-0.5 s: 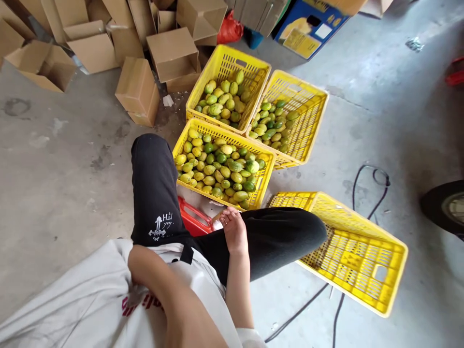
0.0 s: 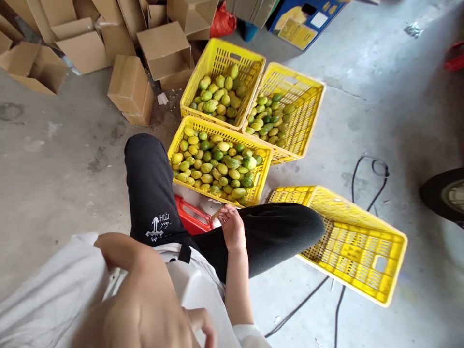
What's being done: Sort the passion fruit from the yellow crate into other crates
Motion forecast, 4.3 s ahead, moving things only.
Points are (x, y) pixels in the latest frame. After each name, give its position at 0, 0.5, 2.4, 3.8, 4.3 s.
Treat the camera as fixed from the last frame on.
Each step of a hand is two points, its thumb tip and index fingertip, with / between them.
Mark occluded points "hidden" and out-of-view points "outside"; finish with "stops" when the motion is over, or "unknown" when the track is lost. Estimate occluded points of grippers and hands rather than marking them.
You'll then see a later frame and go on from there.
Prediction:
small yellow fruit: hidden hidden (188, 156) (214, 164) (221, 151)
large bumpy green fruit: (247, 181) (247, 181) hidden (246, 167) (253, 169)

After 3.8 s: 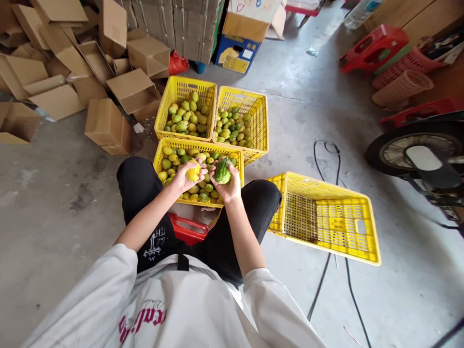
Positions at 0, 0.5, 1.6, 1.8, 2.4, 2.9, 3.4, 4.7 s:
small yellow fruit: (193, 173) (197, 162) (195, 169) (197, 170) (188, 180) (184, 184) (183, 196) (181, 193)
large bumpy green fruit: (223, 171) (229, 171) (219, 175) (218, 176) (221, 178) (218, 183) (219, 196) (213, 197)
left hand: (200, 164)/(197, 162) (190, 154)/(201, 153) (201, 159)/(200, 159) (202, 158)/(202, 159) (192, 172)/(192, 173) (181, 179)/(185, 177) (184, 191)/(184, 188) (182, 187)/(182, 187)
right hand: (228, 160)/(224, 161) (238, 158)/(223, 159) (223, 162)/(221, 161) (227, 163)/(221, 157) (225, 168)/(222, 165) (225, 180)/(221, 176) (225, 190)/(221, 187) (214, 190)/(216, 190)

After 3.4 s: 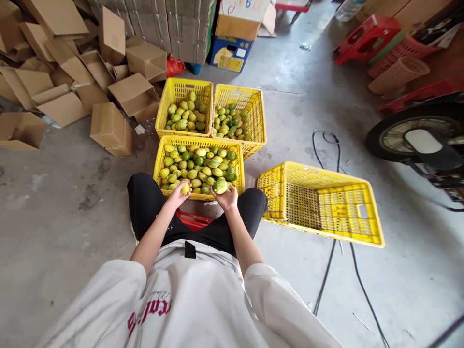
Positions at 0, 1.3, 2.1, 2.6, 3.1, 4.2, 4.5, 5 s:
large bumpy green fruit: (220, 187) (215, 190) (219, 187) (216, 190) (207, 185) (209, 185) (212, 190) (216, 185)
right hand: (226, 181)/(222, 179) (216, 182)/(218, 183) (222, 182)/(221, 183) (218, 179)/(218, 182) (210, 181)/(210, 180) (216, 182)/(213, 180) (211, 182)/(211, 182) (222, 180)/(217, 179)

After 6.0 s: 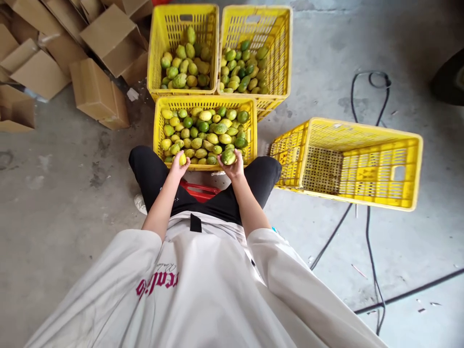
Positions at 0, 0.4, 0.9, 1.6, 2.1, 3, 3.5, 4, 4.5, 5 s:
small yellow fruit: (182, 159) (184, 161) (186, 160) (185, 159) (188, 161) (188, 162) (194, 162) (186, 163) stops
large bumpy green fruit: (228, 157) (228, 159) (227, 160) (223, 159) (219, 163) (223, 160) (224, 160) (221, 164) stops
left hand: (183, 150)/(181, 153) (184, 151)/(184, 153) (184, 151)/(184, 153) (181, 153)/(184, 153) (187, 153)/(188, 154) (193, 155)/(189, 156) (197, 157)/(190, 158) (188, 155)/(186, 156) (191, 153)/(187, 155) (184, 157)/(188, 155)
right hand: (233, 148)/(231, 149) (237, 151)/(229, 150) (234, 152)/(231, 152) (235, 154)/(229, 151) (224, 153)/(225, 154) (232, 151)/(226, 154) (233, 153)/(226, 152) (224, 150)/(223, 154) stops

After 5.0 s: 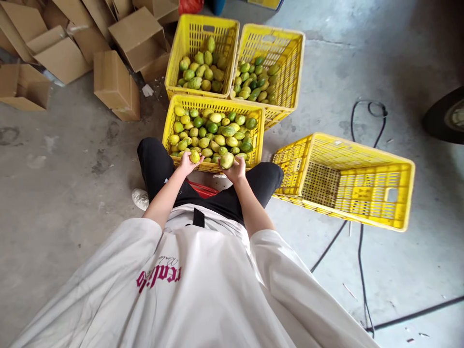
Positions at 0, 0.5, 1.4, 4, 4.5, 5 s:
large bumpy green fruit: (227, 160) (228, 161) (228, 159) (186, 69) stops
left hand: (191, 152)/(196, 150) (200, 150)/(198, 151) (196, 147)/(195, 147) (116, 136)/(116, 137) (206, 182)/(207, 180) (204, 187)/(201, 183)

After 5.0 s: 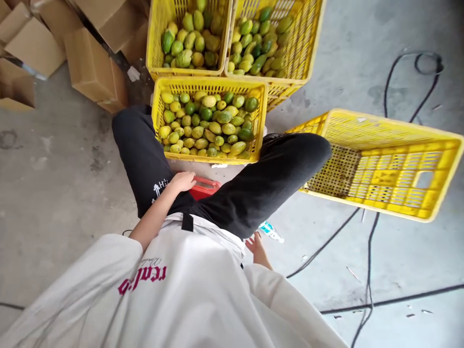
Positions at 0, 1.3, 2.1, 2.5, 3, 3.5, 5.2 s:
clear plastic water bottle with blue label: (269, 230) (276, 225) (257, 162) (210, 155) (190, 171) (181, 175) hidden
white bottle cap: (281, 240) hidden (318, 148) (263, 176) (267, 200) (262, 202) hidden
left hand: (198, 182)/(195, 178) (188, 180)/(188, 176) (279, 174)/(285, 166) (228, 193)/(229, 161) (220, 210)/(229, 175) (208, 216)/(225, 184) unknown
right hand: (254, 224)/(255, 224) (269, 214)/(266, 215) (222, 238)/(220, 220) (244, 159)/(256, 174) (217, 176)/(247, 189) (232, 188)/(222, 185) unknown

